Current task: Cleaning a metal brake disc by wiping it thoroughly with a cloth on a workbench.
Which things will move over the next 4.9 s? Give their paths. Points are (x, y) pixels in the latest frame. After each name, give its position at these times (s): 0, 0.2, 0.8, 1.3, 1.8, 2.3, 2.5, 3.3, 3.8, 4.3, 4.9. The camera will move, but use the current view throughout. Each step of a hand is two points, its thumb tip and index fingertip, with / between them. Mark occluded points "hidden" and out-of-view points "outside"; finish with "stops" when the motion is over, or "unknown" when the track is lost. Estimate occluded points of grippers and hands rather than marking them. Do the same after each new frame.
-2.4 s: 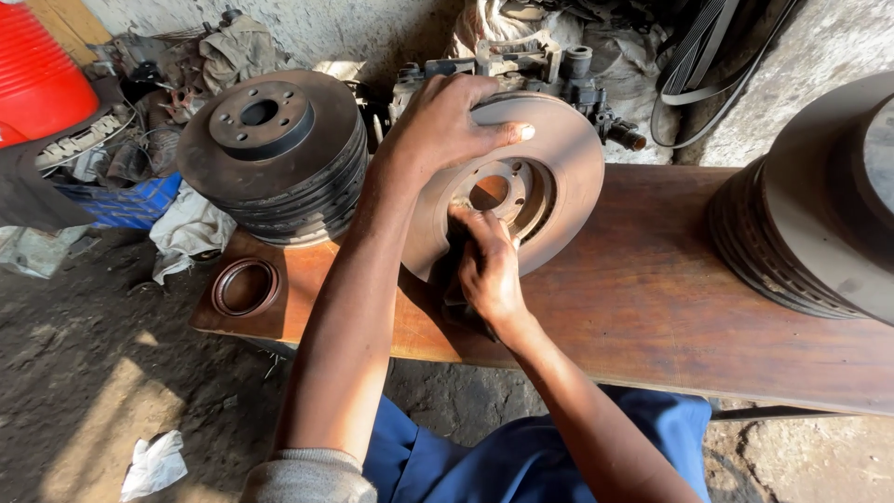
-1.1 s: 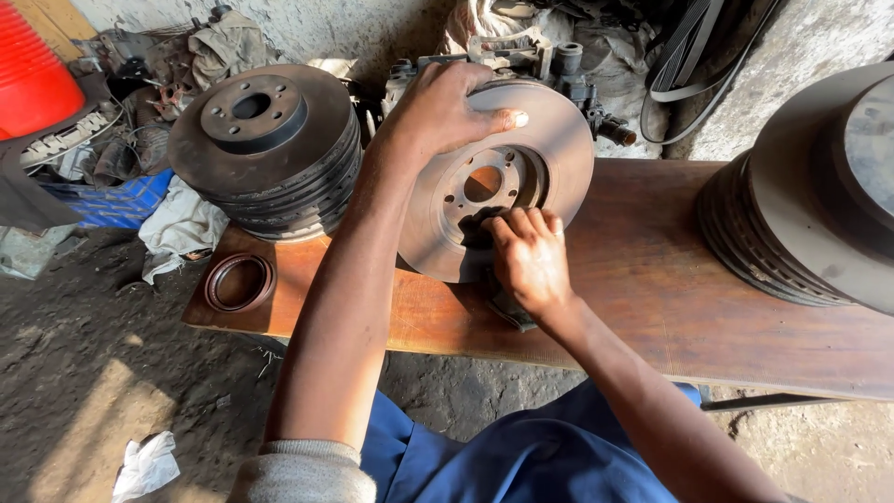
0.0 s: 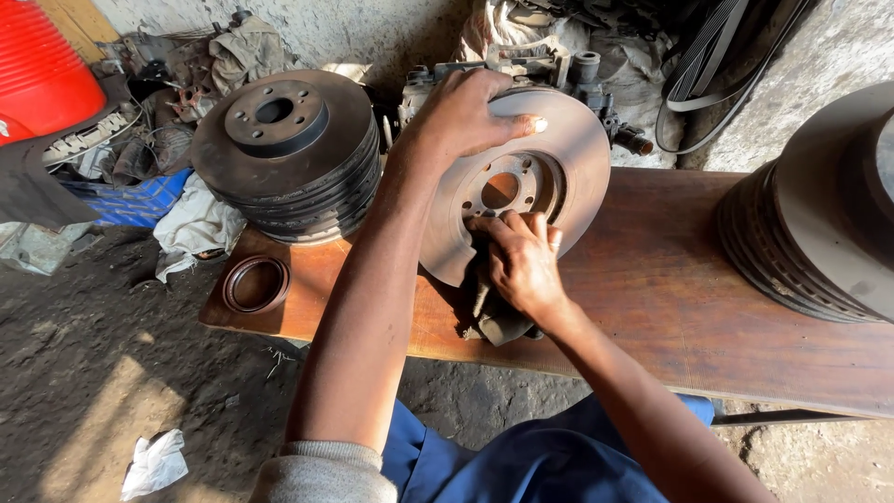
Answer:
metal brake disc: (510, 187) (510, 190) (514, 192) (517, 196) (519, 199) (522, 201) (516, 208) (520, 193) (523, 191) (531, 194) (522, 189)
dirty olive-grey cloth: (494, 307) (503, 303) (539, 291) (584, 245) (591, 246) (590, 244) (583, 250) (589, 201) (636, 254) (608, 266) (548, 306)
left hand: (534, 129)/(508, 81) (534, 130)/(507, 84) (535, 142)/(520, 84) (553, 150)/(536, 91) (482, 189)/(468, 177) (488, 176)/(441, 196) (520, 173)/(459, 178) (559, 141)/(523, 96) (568, 139)/(505, 128) (574, 148)/(517, 128) (561, 135)/(518, 98)
right hand: (496, 250)/(474, 223) (514, 252)/(490, 230) (603, 246)/(587, 241) (593, 155)/(590, 100) (608, 150)/(604, 111) (622, 186)/(641, 145) (614, 215)/(638, 183) (586, 223)/(586, 202) (552, 225)/(534, 216) (512, 242)/(495, 229) (487, 216)/(487, 186)

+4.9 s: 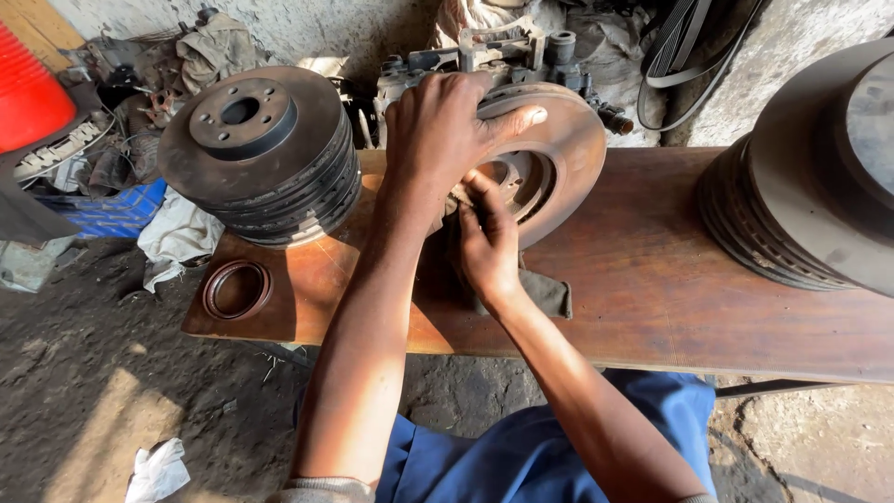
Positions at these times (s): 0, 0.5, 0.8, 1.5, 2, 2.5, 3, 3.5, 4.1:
dirty olive-grey cloth: (535, 291) (509, 283) (545, 276) (554, 285) (476, 285) (500, 275) (512, 268) (479, 262) (472, 262)
left hand: (536, 114)/(490, 78) (535, 109)/(483, 88) (536, 107)/(487, 76) (529, 102)/(480, 77) stops
right hand: (468, 203)/(466, 172) (500, 235)/(469, 206) (545, 202)/(516, 190) (468, 208)/(452, 198) (469, 224)/(449, 194) (514, 228)/(494, 208) (550, 243)/(555, 222) (470, 228)/(464, 216) (458, 207)/(456, 188)

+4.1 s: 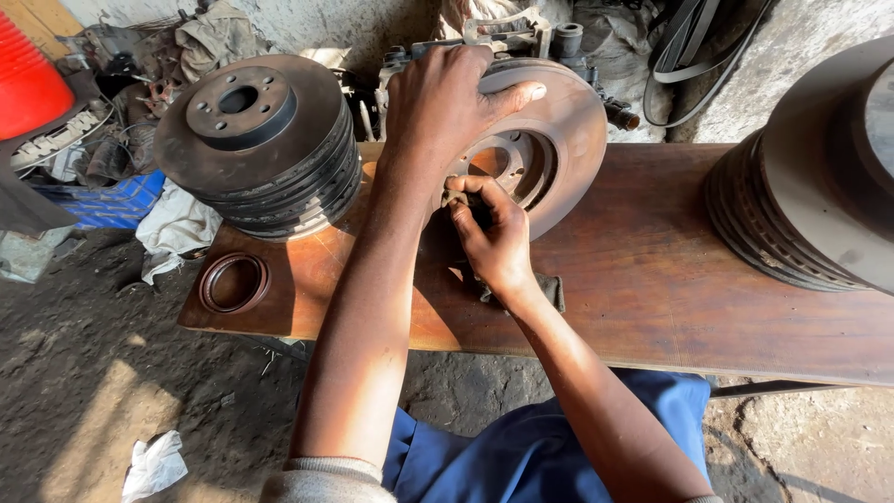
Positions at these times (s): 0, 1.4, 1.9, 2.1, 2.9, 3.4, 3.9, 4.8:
dirty olive-grey cloth: (472, 258) (465, 264) (466, 255) (527, 285) (465, 265) (469, 282) (469, 283) (474, 287)
left hand: (535, 90)/(477, 79) (526, 93)/(478, 74) (529, 95)/(489, 58) (524, 94)/(476, 76) (520, 95)/(469, 81) (517, 91)/(465, 81) stops
right hand: (458, 202)/(456, 183) (452, 207)/(445, 191) (455, 166)/(460, 169) (444, 197)/(444, 185) (444, 173)/(449, 174) (468, 249)/(446, 200) (451, 220)/(445, 204) (477, 234)/(464, 219)

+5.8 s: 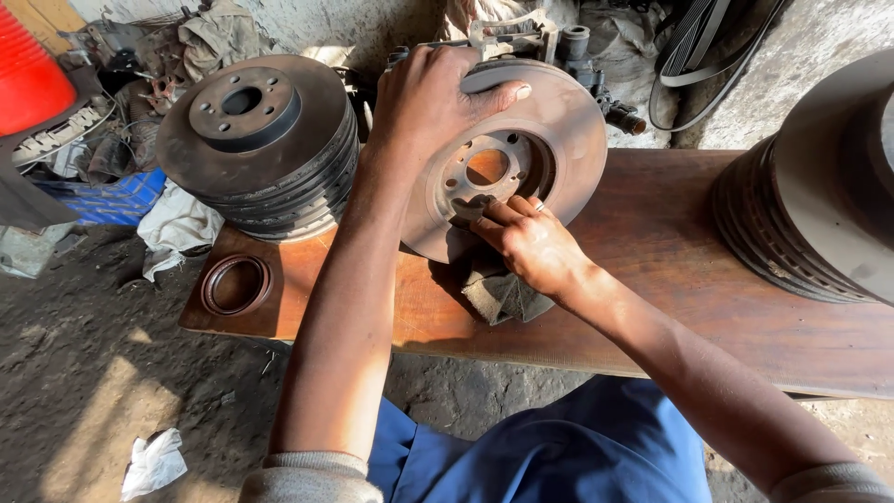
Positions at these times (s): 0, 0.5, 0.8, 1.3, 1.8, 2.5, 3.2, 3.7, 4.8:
dirty olive-grey cloth: (497, 285) (475, 284) (475, 287) (503, 286) (489, 290) (477, 281) (528, 280) (528, 271) (572, 224)
left hand: (521, 90)/(466, 88) (534, 92)/(477, 82) (531, 91)/(485, 68) (532, 95)/(485, 70) (529, 97)/(481, 74) (531, 95)/(474, 76) (533, 102)/(468, 91) (530, 101)/(467, 98) (541, 112)/(476, 109)
right hand: (497, 239)/(471, 220) (453, 210)/(448, 197) (464, 231)/(450, 204) (503, 236)/(480, 220) (493, 247)/(479, 228) (481, 250)/(468, 219) (545, 245)/(534, 236) (514, 287)/(545, 253) (553, 174)/(630, 117)

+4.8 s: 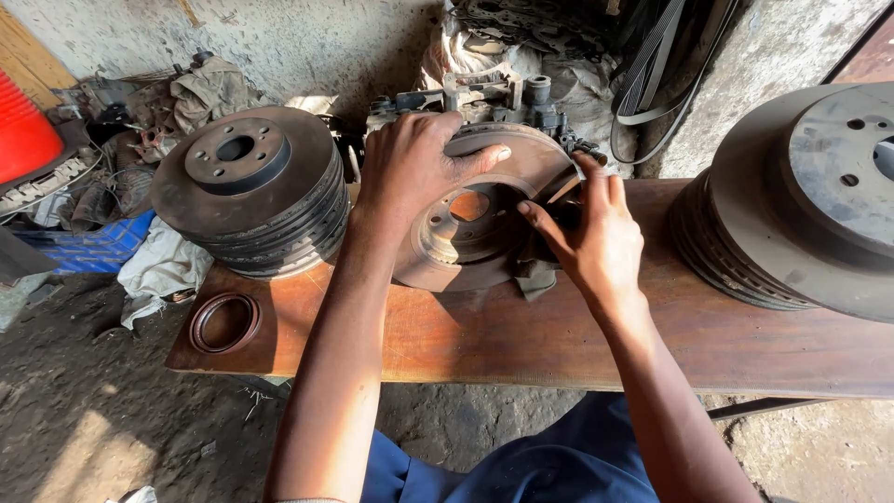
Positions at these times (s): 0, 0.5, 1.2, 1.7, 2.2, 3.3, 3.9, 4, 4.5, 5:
metal brake disc: (479, 205) (486, 206) (493, 209) (455, 214) (457, 203) (456, 204) (466, 200) (464, 199) stops
dirty olive-grey cloth: (542, 251) (546, 251) (550, 264) (535, 289) (519, 279) (528, 206) (441, 245) (436, 242) (434, 224) (446, 240)
left hand: (506, 155)/(450, 154) (466, 176)/(430, 176) (498, 171)/(440, 162) (493, 168)/(438, 157) (509, 150)/(454, 131) (509, 144)/(457, 125) (517, 150)/(476, 99) (513, 147)/(470, 102) (503, 146)/(452, 102) (496, 143)/(449, 115)
right hand: (521, 208)/(584, 157) (525, 204)/(586, 182) (538, 218)/(594, 216) (516, 237)/(551, 232) (504, 300)/(538, 276) (489, 237)/(478, 212) (462, 252)/(459, 244) (456, 257)/(454, 245) (432, 240)/(441, 214) (478, 270)/(443, 238)

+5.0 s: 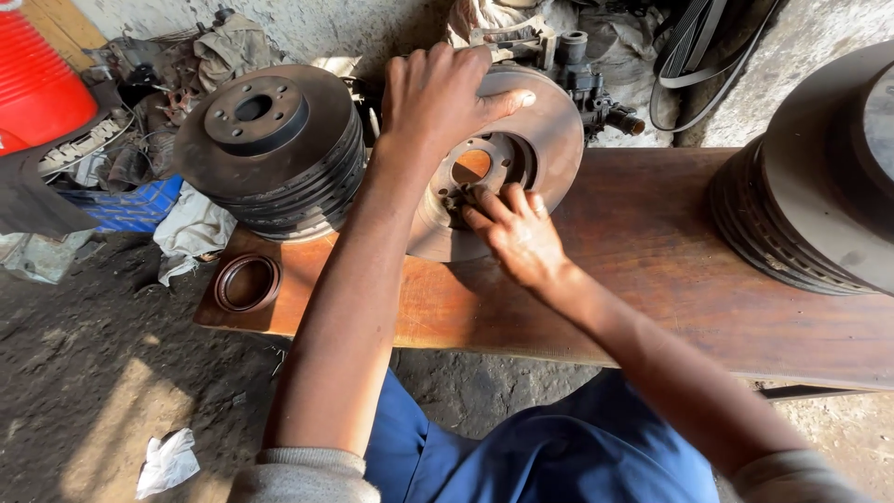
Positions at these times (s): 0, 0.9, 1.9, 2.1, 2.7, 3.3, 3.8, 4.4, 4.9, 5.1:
dirty olive-grey cloth: (468, 207) (553, 191) (445, 200) (445, 200) (565, 187) (499, 197) (438, 206) (555, 143) (572, 135) (579, 143)
left hand: (525, 102)/(475, 70) (538, 105)/(501, 69) (523, 95)/(478, 71) (515, 93)/(483, 70) (509, 91)/(466, 84) (508, 92)/(464, 85) (503, 96)/(457, 91) (515, 108)/(466, 87) (420, 133)/(408, 161) (426, 140)/(409, 166)
right hand: (500, 240)/(465, 205) (498, 211)/(493, 190) (456, 183)/(445, 166) (435, 217)/(436, 159) (506, 196)/(492, 191) (489, 224)/(483, 207) (436, 208)/(440, 200) (508, 161)/(585, 70) (523, 152)/(591, 106) (528, 153)/(597, 117)

